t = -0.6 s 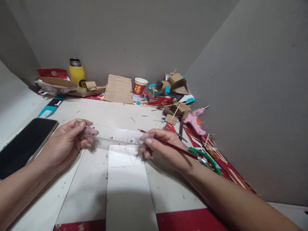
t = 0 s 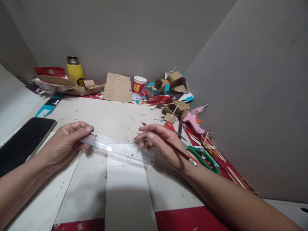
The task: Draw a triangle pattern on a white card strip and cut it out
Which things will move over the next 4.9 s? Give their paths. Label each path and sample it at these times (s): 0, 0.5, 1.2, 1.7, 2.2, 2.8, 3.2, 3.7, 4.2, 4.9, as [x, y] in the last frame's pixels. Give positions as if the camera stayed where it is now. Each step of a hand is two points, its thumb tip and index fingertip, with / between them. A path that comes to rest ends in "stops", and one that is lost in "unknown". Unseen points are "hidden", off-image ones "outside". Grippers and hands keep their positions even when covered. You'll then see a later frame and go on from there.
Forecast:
clear plastic ruler: [116, 149] [115, 151] [118, 151] [123, 155] [117, 146] [117, 149] [123, 163] [114, 184] [126, 176] [129, 168]
red pencil: [169, 144] [164, 163] [164, 162] [160, 152] [163, 153] [163, 159] [173, 171] [175, 144] [178, 143] [167, 141]
left hand: [96, 130]/[91, 134] [98, 131]/[95, 131] [96, 128]/[98, 129] [94, 127]/[99, 131] [90, 123]/[101, 130] [100, 134]/[103, 131] [101, 132]/[98, 133] [113, 136]/[110, 134] [125, 167]/[128, 149] [134, 180]/[125, 149]
right hand: [145, 133]/[140, 131] [134, 162]/[129, 155] [132, 156]/[133, 162] [135, 152]/[135, 162] [136, 163]/[129, 147] [135, 155]/[131, 149] [134, 162]/[146, 171] [152, 130]/[138, 133] [154, 126]/[139, 131] [148, 128]/[135, 134]

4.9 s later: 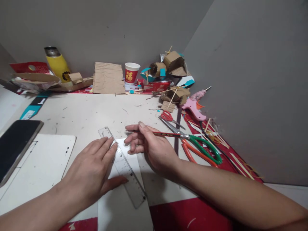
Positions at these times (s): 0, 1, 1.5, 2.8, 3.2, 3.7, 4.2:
red pencil: [159, 133] [157, 132] [157, 132] [159, 131] [159, 132] [164, 132] [152, 139]
left hand: [127, 177]/[117, 146] [121, 174]/[117, 149] [118, 175]/[117, 148] stops
right hand: [137, 121]/[126, 129] [137, 120]/[127, 127] [136, 120]/[126, 128] [141, 116]/[127, 126] [141, 116]/[127, 126] [136, 125]/[127, 127] [127, 140]/[126, 140]

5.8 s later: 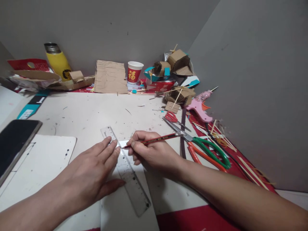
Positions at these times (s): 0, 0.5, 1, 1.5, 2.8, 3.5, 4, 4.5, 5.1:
clear plastic ruler: [124, 167] [124, 168] [124, 168] [124, 167] [117, 175] [109, 151] [120, 135] [127, 180] [103, 171]
red pencil: [153, 141] [156, 143] [157, 145] [158, 146] [169, 140] [160, 160] [180, 134] [176, 135] [163, 138]
left hand: [121, 179]/[122, 150] [121, 179]/[122, 151] [120, 177]/[122, 150] [120, 178]/[123, 151] [113, 152]/[113, 127] [81, 118]/[78, 114] [88, 127]/[89, 125] [126, 195]/[108, 202] [107, 167]/[98, 172]
right hand: [130, 146]/[129, 149] [135, 152]/[133, 156] [139, 157]/[138, 161] [139, 158]/[139, 163] [138, 123]/[133, 130] [123, 162]/[120, 150] [144, 121]/[141, 116] [143, 118]/[140, 118] [137, 126]/[132, 130]

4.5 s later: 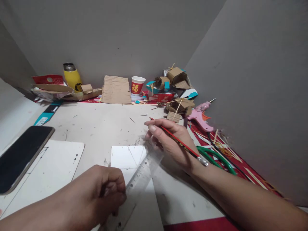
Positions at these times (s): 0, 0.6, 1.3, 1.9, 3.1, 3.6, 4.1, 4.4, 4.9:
clear plastic ruler: [134, 183] [110, 175] [116, 177] [114, 178] [118, 159] [109, 142] [119, 175] stops
red pencil: [178, 141] [166, 145] [164, 144] [162, 146] [160, 150] [163, 149] [161, 149] [160, 150] [160, 151]
left hand: [133, 198]/[116, 204] [114, 172]/[105, 176] [117, 164]/[112, 170] [122, 172]/[124, 147] [113, 167]/[127, 145] [98, 148]/[108, 134] [121, 161]/[121, 152] [116, 161]/[119, 154] [122, 166]/[122, 145]
right hand: [148, 125]/[144, 126] [142, 133]/[137, 137] [141, 133]/[136, 138] [139, 135]/[135, 139] [137, 141]/[134, 140] [139, 138]/[137, 133] [138, 139]/[136, 135] [139, 141]/[135, 136] [138, 141]/[135, 137]

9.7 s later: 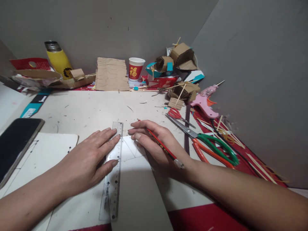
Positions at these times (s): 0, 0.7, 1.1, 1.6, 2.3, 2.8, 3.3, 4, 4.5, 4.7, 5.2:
right hand: [135, 134]/[131, 128] [135, 135]/[131, 129] [135, 135]/[131, 128] [134, 135]/[131, 128] [135, 135]/[132, 128] [137, 133]/[131, 126] [133, 135]/[125, 135] [131, 141]/[125, 139] [130, 143]/[125, 141] [130, 143]/[126, 141] [131, 144]/[126, 144]

